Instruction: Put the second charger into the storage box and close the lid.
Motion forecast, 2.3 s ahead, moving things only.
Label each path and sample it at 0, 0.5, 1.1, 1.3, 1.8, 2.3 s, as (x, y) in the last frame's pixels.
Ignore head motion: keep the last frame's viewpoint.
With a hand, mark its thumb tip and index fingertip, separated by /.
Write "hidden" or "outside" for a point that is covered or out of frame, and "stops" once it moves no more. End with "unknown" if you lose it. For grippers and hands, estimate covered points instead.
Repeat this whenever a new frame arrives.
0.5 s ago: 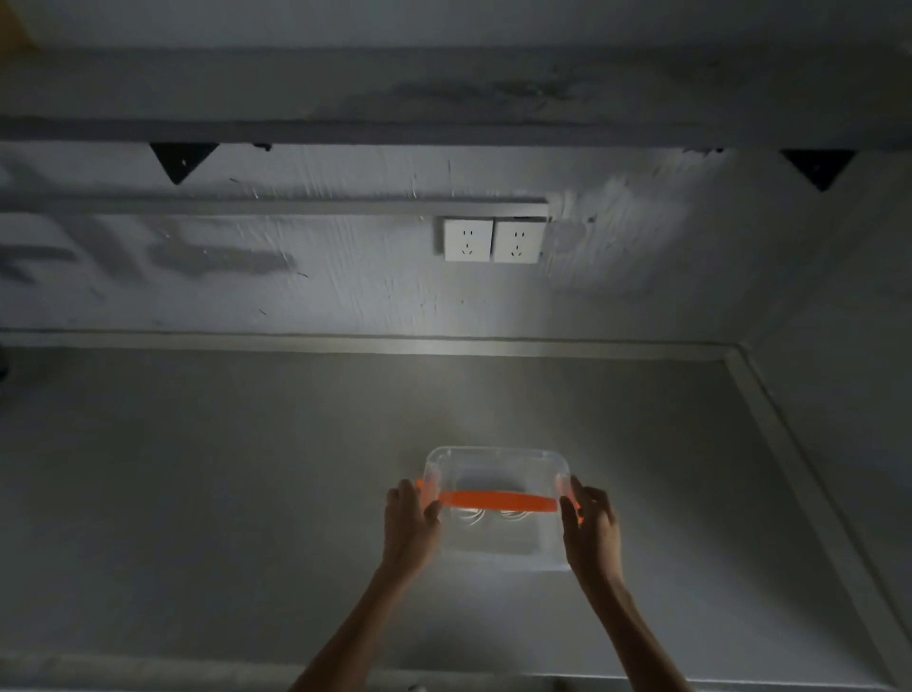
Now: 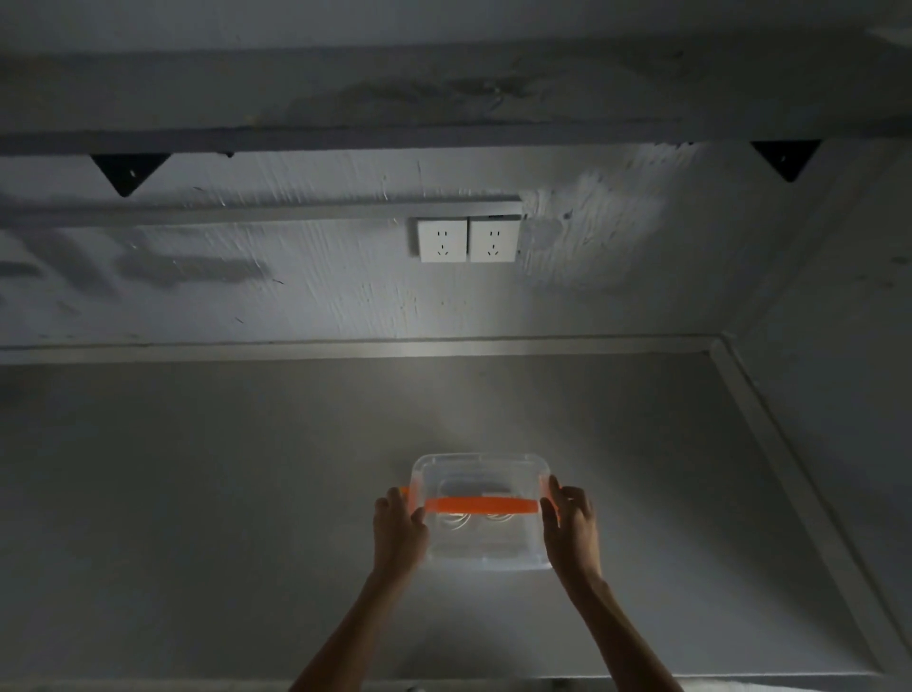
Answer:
clear storage box with orange-handled lid: (482, 511) (482, 511) (483, 510) (483, 511) (481, 512) (479, 483)
left hand: (418, 515)/(406, 506) (427, 511)/(392, 497) (419, 510)/(411, 486) (418, 510)/(410, 485) (419, 511)/(406, 489) (421, 483)/(405, 460)
right hand: (547, 511)/(548, 481) (543, 503)/(586, 486) (541, 503)/(583, 496) (543, 499)/(551, 508) (545, 509)/(555, 497) (542, 481)/(550, 456)

